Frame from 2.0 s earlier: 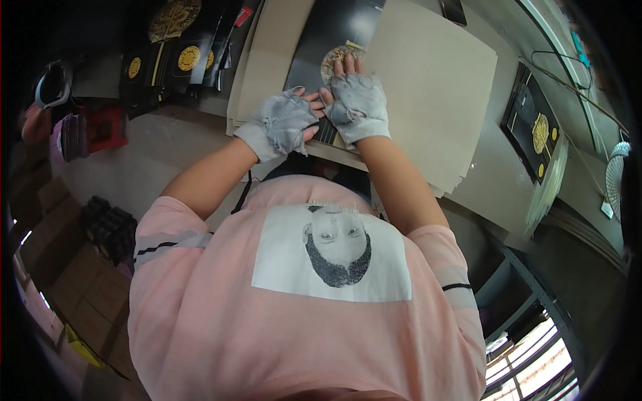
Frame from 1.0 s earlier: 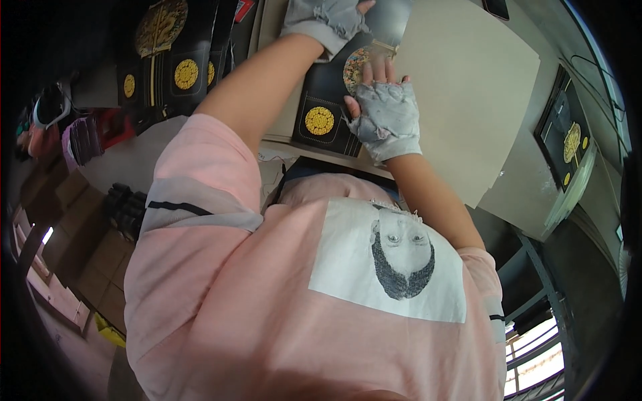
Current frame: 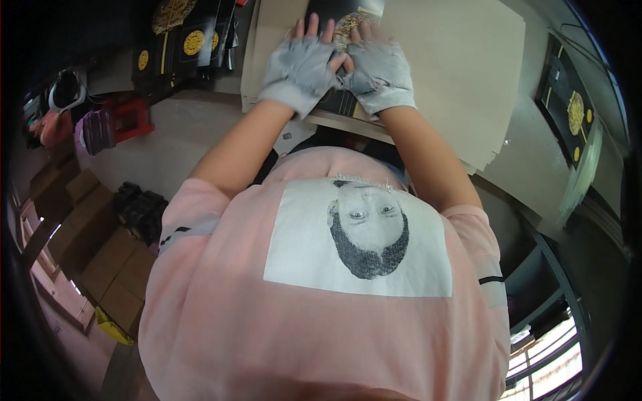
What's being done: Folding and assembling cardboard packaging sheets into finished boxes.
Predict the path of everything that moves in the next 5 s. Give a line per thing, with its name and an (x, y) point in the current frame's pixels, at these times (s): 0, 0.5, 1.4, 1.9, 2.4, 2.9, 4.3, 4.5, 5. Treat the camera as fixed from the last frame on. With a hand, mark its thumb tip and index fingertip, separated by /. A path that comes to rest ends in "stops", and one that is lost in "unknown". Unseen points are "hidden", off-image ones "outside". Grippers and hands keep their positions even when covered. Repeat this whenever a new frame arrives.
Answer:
black and gold printed cardboard packaging sheet: (379, 38) (375, 51) (378, 47) (376, 47) (377, 43) (382, 40) (376, 47) stops
right hand: (346, 59)/(358, 31) (516, 120)/(501, 114) (372, 80)/(388, 44) (368, 83)/(382, 45) (366, 83)/(382, 46) (366, 82)/(382, 47) outside (392, 80)/(407, 49) (389, 101)/(408, 71)

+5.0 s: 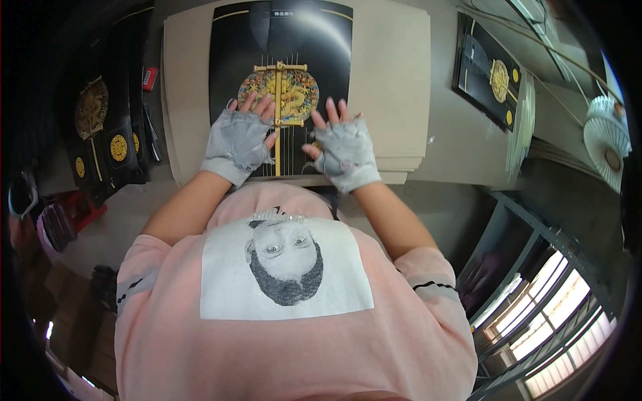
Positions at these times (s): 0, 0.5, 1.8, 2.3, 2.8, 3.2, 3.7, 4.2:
black and gold printed cardboard packaging sheet: (280, 92) (281, 91) (67, 165) (102, 99) (93, 109) stops
black and gold printed cardboard packaging sheet: hidden hidden (276, 88) (276, 88) (289, 77) (295, 70) (294, 71) (291, 76)
left hand: (269, 134)/(269, 104) (275, 139)/(271, 110) (148, 104)/(136, 69) (117, 150)/(112, 128) (191, 116)/(170, 92) (204, 101)/(176, 88) (197, 95)/(175, 75) (193, 19)/outside
right hand: (305, 148)/(317, 111) outside (376, 99)/(397, 91) (371, 99)/(393, 89) (373, 99)/(395, 91) (372, 99)/(393, 91) (370, 99)/(391, 90) (365, 104)/(390, 94)

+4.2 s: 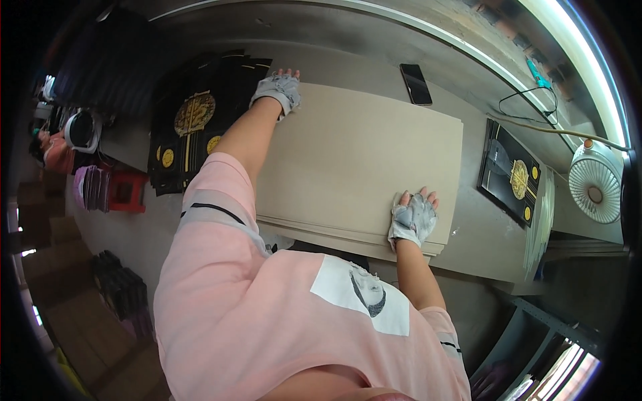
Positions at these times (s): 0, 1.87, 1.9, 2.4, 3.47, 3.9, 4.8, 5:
black and gold printed cardboard packaging sheet: (356, 160) (367, 165) (367, 165) (367, 167) (366, 171) (368, 170) (371, 169) (364, 170)
left hand: (296, 89)/(299, 70) (365, 163)/(362, 128) (366, 162)/(362, 128) (368, 160)/(363, 129) (333, 200)/(332, 168) (312, 172)/(301, 144) (334, 87)/(320, 69) (324, 79)/(318, 64)
right hand: (407, 196)/(427, 191) (403, 196)/(421, 186) (402, 196)/(419, 185) (351, 187)/(364, 196) (351, 196)/(362, 189) (344, 198)/(358, 174) (341, 210)/(356, 188) (331, 211)/(346, 189)

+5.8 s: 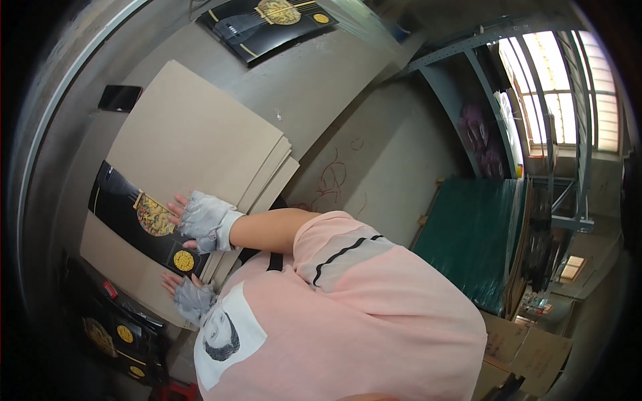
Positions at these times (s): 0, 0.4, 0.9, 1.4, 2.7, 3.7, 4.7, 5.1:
black and gold printed cardboard packaging sheet: (171, 185) (170, 181) (175, 193) (170, 193) (167, 202) stops
left hand: (184, 271)/(160, 272) (129, 234)/(117, 252) (134, 256)/(129, 253) (133, 247)/(127, 244) (162, 228)/(141, 219) (159, 231)/(142, 223) (165, 230)/(145, 222) (193, 226)/(174, 207)
right hand: (189, 248)/(172, 214) (187, 242)/(170, 211) (226, 144)/(235, 134) (237, 128)/(253, 114) (199, 217)/(173, 186) (200, 210)/(167, 175) (202, 212)/(171, 178) (201, 215)/(172, 179)

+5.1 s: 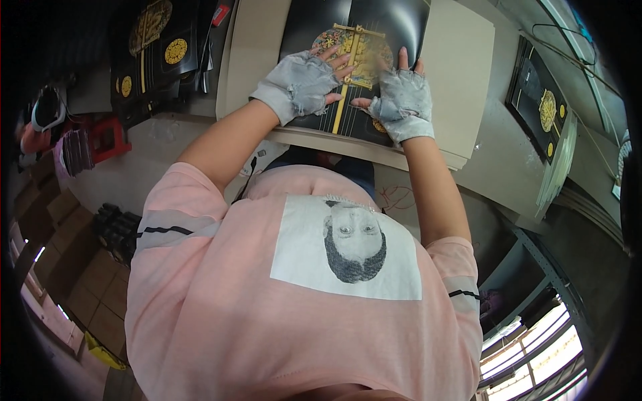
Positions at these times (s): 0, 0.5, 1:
left hand: (338, 96)/(349, 67) (334, 98)/(344, 66) (330, 108)/(337, 78)
right hand: (356, 102)/(381, 56) (372, 92)/(392, 60) outside

